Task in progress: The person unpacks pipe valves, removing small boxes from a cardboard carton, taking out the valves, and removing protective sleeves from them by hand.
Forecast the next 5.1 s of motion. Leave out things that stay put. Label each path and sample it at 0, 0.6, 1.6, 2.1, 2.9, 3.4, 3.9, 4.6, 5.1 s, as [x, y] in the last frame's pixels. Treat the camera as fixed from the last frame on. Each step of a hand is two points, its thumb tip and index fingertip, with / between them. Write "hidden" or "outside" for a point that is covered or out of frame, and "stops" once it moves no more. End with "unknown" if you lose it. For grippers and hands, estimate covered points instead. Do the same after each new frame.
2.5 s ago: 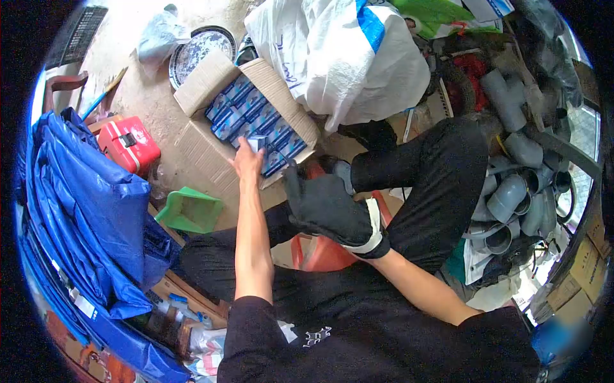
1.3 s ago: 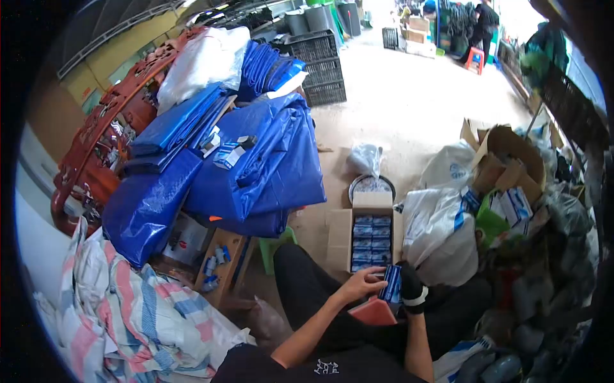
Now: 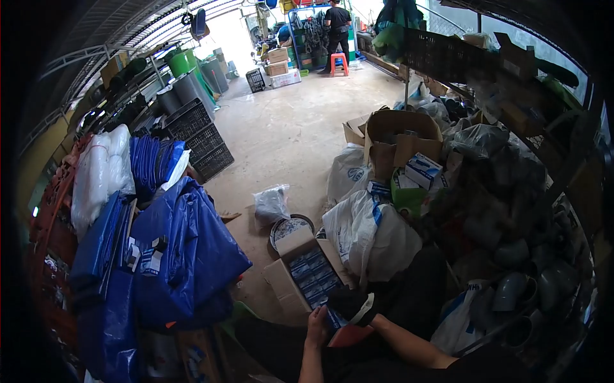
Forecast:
small blue and white box: [335, 317] [334, 317] [333, 317] [332, 314] [330, 310] [336, 306] stops
left hand: [325, 307]/[328, 306] [325, 304]/[326, 308] [325, 304]/[327, 305] [323, 304]/[328, 300] [320, 301]/[323, 296] [326, 295]/[326, 293] [316, 296]/[320, 301] [334, 298]/[321, 293] [332, 304]/[327, 305]
right hand: [338, 308]/[334, 300] [339, 308]/[334, 300] [338, 304]/[330, 295] [336, 280]/[329, 269] [340, 275]/[335, 263] [342, 277]/[338, 265] [342, 289]/[338, 278] [343, 294]/[340, 283] [343, 297]/[339, 286]

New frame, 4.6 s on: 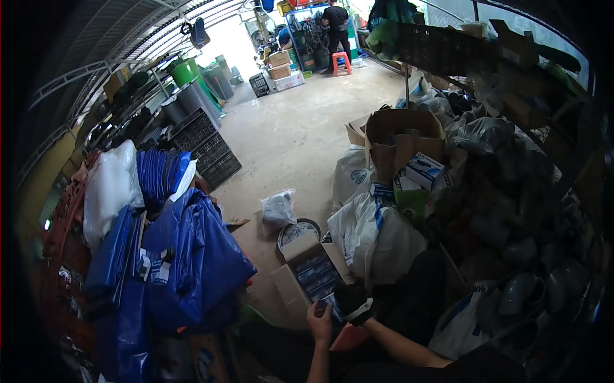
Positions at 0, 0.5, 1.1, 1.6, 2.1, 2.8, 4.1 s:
left hand: [331, 304]/[319, 299] [330, 310]/[326, 310] [328, 304]/[320, 307] [340, 313]/[329, 305] [335, 310]/[331, 308] [315, 306]/[313, 302] [289, 313]/[299, 306]

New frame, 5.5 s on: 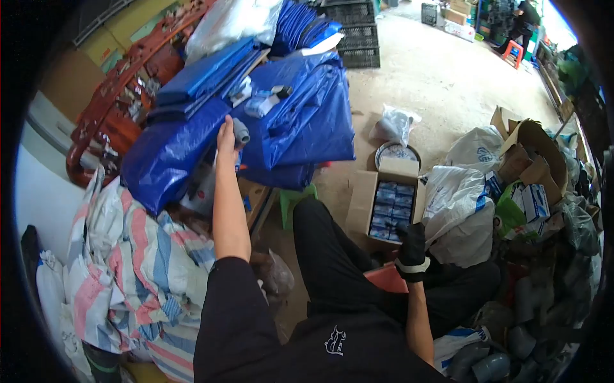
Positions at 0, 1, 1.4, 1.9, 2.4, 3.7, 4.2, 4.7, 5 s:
small blue and white box: [239, 132] [209, 220] [213, 222] [204, 213] [250, 81] stops
gray valve with blue handle: hidden [379, 255] [387, 249] [382, 249] [365, 251] [426, 280] [388, 230] [387, 226] [378, 220]
black glove with white cuff: [412, 249] [391, 261] [400, 260] [398, 258] [384, 254] [441, 291] [405, 256] [408, 255] [413, 253]
left hand: [231, 117]/[237, 121] [266, 200]/[263, 198] [218, 222]/[205, 221] [213, 214]/[199, 219] [227, 106]/[224, 106] [375, 186]/[459, 162] [381, 228]/[382, 212] [377, 206]/[387, 203] [365, 201]/[374, 198]
right hand: [399, 249]/[402, 240] [381, 246]/[378, 244] [390, 247]/[390, 243] [386, 248]/[389, 241] [372, 250]/[370, 238] [413, 284]/[420, 272] [380, 243]/[390, 224] [389, 243]/[396, 224] [398, 249]/[403, 233]

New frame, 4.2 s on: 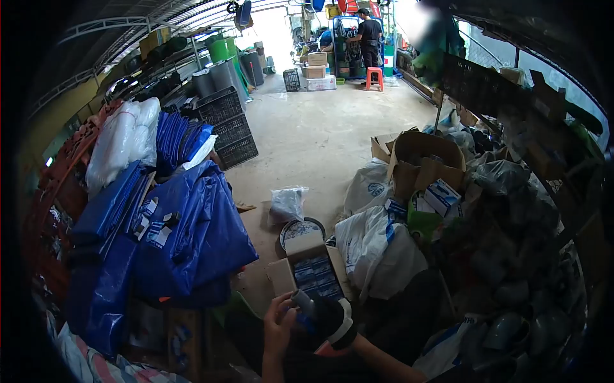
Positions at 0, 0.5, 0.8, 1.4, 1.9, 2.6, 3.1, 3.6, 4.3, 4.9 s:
gray valve with blue handle: [305, 306] [301, 304] [293, 302] [296, 301] [310, 300] [314, 297] [333, 302] [315, 300] [329, 319] [324, 318]
black glove with white cuff: [332, 320] [334, 317] [340, 312] [334, 319] [337, 327] [345, 305] [346, 326] [335, 316] [345, 323] [338, 324]
left hand: [296, 309]/[292, 296] [282, 293]/[291, 287] [271, 294]/[279, 287] [269, 296]/[280, 290] [283, 292]/[309, 287] [323, 296]/[312, 273] [348, 297]/[343, 276] [290, 279]/[306, 291] [320, 295]/[328, 292] [317, 292]/[329, 296]
right hand: [305, 320]/[304, 301] [312, 316]/[309, 299] [326, 316]/[322, 301] [354, 309]/[333, 312] [322, 333]/[321, 321] [331, 317]/[327, 313] [353, 303]/[337, 296] [336, 322]/[330, 314] [338, 330]/[334, 328] [330, 327]/[327, 321]

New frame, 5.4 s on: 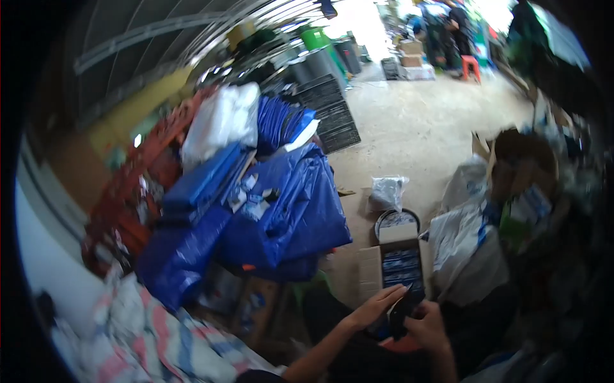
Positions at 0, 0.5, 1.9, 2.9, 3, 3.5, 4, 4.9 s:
gray valve with blue handle: hidden hidden [405, 275] [391, 303] [393, 304] [372, 328] [383, 322] [392, 317]
black glove with white cuff: [404, 309] [391, 301] [420, 305] [417, 297] [417, 297] [386, 321] [406, 317] [417, 318]
left hand: [399, 292]/[408, 294] [388, 281]/[391, 283] [407, 280]/[420, 274] [388, 281]/[403, 291] [390, 287]/[403, 299] [388, 303]/[396, 307] [390, 298]/[393, 310] [389, 291]/[391, 308]
right hand: [402, 319]/[405, 310] [399, 326]/[401, 310] [420, 297]/[424, 282] [405, 317]/[408, 302] [404, 317]/[409, 301] [386, 333]/[391, 323] [393, 333]/[400, 316] [409, 325]/[406, 316]

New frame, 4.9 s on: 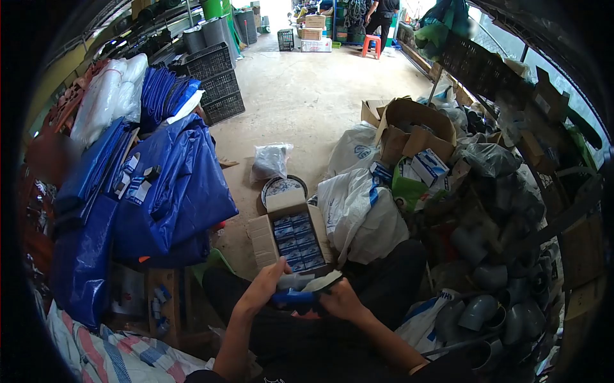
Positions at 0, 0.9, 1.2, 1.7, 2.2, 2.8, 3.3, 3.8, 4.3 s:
gray valve with blue handle: [295, 287] [265, 252] [282, 248] [273, 229] [296, 244] [310, 259] [279, 248] [296, 257] [296, 260]
black glove with white cuff: [321, 283] [330, 266] [298, 266] [258, 263] [302, 270] [325, 258] [288, 252] [313, 264] [313, 269]
left hand: [283, 260]/[291, 278] [248, 254]/[269, 269] [263, 256]/[286, 253] [275, 266]/[291, 257] [283, 257]/[306, 256] [314, 288]/[310, 282] [284, 261]/[297, 249] [293, 259]/[301, 254] [286, 263]/[299, 256]
right hand: [316, 292]/[310, 283] [322, 287]/[323, 272] [301, 286]/[297, 266] [267, 288]/[248, 282] [300, 267]/[297, 257] [309, 254]/[314, 249] [286, 269]/[292, 241] [302, 275]/[304, 265] [318, 258]/[311, 269]

